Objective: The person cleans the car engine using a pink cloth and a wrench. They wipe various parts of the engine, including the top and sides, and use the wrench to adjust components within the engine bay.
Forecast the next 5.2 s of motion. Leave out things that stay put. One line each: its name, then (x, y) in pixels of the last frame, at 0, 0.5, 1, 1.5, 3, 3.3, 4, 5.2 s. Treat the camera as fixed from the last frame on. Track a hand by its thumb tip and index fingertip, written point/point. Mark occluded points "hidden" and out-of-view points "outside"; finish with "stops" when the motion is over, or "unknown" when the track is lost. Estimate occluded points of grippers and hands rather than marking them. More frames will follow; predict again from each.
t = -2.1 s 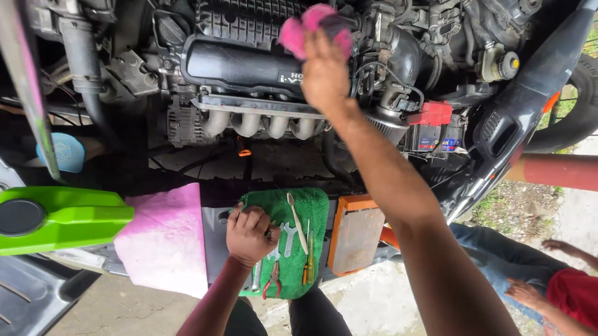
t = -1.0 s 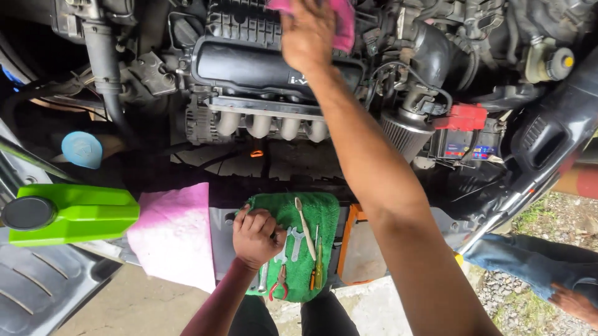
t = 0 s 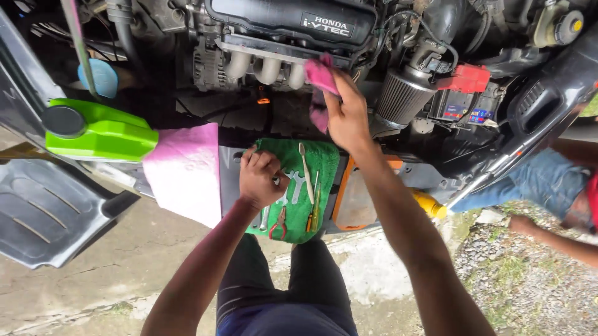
dark-stained pink cloth: (320, 84) (258, 167) (252, 173) (235, 164) (238, 171) (237, 162) (232, 163) (231, 166)
black-handled adjustable wrench: hidden hidden hidden (252, 203) (252, 203) (252, 203) (249, 204) (310, 199)
left hand: (278, 171)/(276, 170) (208, 148)/(209, 152) (243, 180)/(230, 167) (213, 163)/(209, 155) (244, 192)/(228, 177) (237, 181)/(227, 171) (226, 176)/(217, 166) (255, 185)/(250, 173)
right hand: (325, 88)/(322, 68) (246, 196)/(238, 177) (247, 214)/(238, 207) (307, 219)/(312, 215) (243, 213)/(256, 207) (243, 210)/(257, 205) (244, 216)/(250, 215) (304, 216)/(305, 196)

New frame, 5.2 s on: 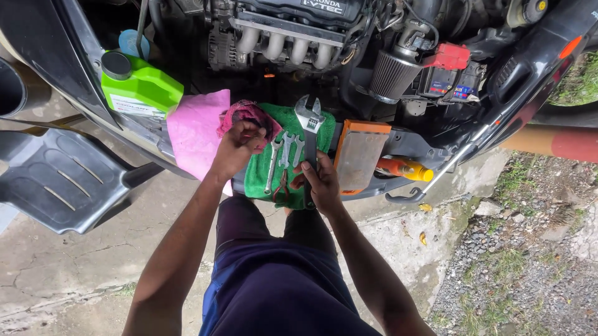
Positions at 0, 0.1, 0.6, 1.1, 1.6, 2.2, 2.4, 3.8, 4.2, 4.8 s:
left hand: (265, 137)/(260, 129) (276, 133)/(273, 123) (325, 130)/(317, 136) (330, 129)/(319, 140) (314, 132)/(310, 131) (311, 135)/(308, 127) (311, 135)/(308, 128) (310, 127)/(304, 131) (315, 127)/(311, 124) (312, 125)/(309, 122)

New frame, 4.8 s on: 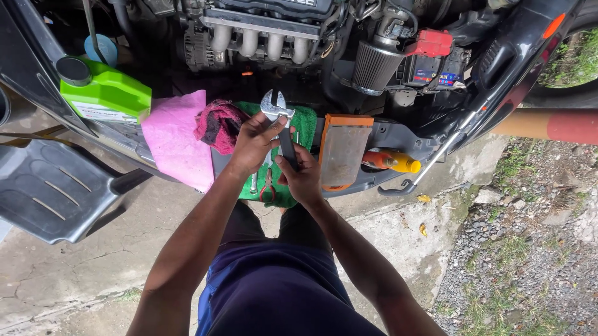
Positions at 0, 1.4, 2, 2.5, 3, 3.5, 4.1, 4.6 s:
black-handled adjustable wrench: (284, 138) (292, 139) (292, 121) (308, 74) (279, 109) (281, 104) stops
left hand: (286, 120)/(284, 117) (292, 124)/(288, 112) (288, 124)/(282, 117) (269, 140)/(265, 135) (273, 82)/(272, 88) (273, 79)/(278, 87) (277, 88)/(275, 94) (284, 87)/(280, 90)
right hand: (278, 158)/(283, 146) (286, 159)/(293, 146) (291, 142)/(299, 131) (310, 79)/(306, 80) (286, 121)/(281, 123) (287, 120)/(280, 120) stops

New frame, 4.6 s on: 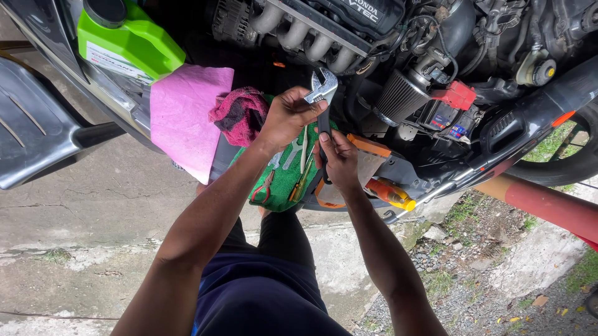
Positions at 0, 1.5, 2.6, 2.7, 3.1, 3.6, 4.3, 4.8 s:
black-handled adjustable wrench: (323, 119) (354, 53) (352, 42) (352, 40) (352, 44) (355, 53) (340, 27) (352, 45)
left hand: (331, 102)/(323, 102) (288, 140)/(290, 125) (285, 134)/(283, 129) stops
right hand: (323, 137)/(316, 131) (364, 61)/(363, 67) (358, 49)/(360, 39) (358, 47)/(362, 42) (361, 54)/(363, 48) (365, 65)/(364, 58) (345, 31)/(356, 39) (365, 54)/(366, 61)

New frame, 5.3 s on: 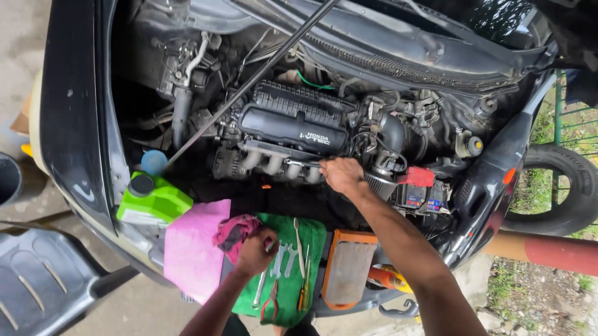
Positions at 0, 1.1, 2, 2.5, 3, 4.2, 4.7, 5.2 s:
dark-stained pink cloth: (236, 235) (236, 235) (236, 235) (247, 233) stops
black-handled adjustable wrench: (313, 164) (312, 162) (319, 162) (315, 161) (316, 162) (319, 165) (298, 156) (309, 159)
left hand: (277, 246)/(277, 241) (279, 246)/(278, 241) (279, 231)/(277, 226) (261, 223)/(250, 216) stops
right hand: (321, 170)/(322, 171) (318, 168)/(327, 172) (324, 168)/(328, 164) (321, 168)/(327, 171) (326, 169)/(331, 170) (330, 173)/(329, 167) (309, 152)/(313, 159) (322, 160)/(324, 163)

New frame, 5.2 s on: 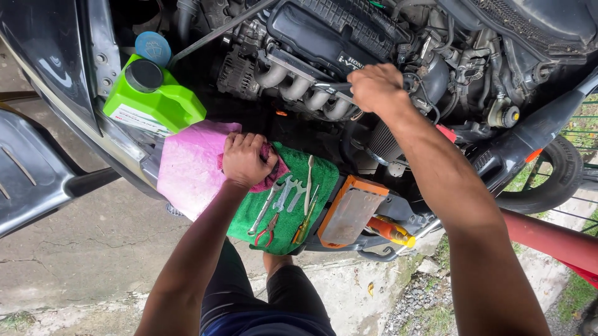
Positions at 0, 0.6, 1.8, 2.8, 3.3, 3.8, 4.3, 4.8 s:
black-handled adjustable wrench: (344, 87) (348, 99) (347, 99) (325, 89) (319, 79) (322, 82) (324, 89) (313, 77)
right hand: (359, 91)/(360, 96) (358, 110)/(355, 103) (354, 107)/(350, 97) (331, 97)/(327, 86) (330, 89)/(324, 83) (328, 88)/(324, 78) (333, 98)/(328, 88) (327, 84)/(323, 84)

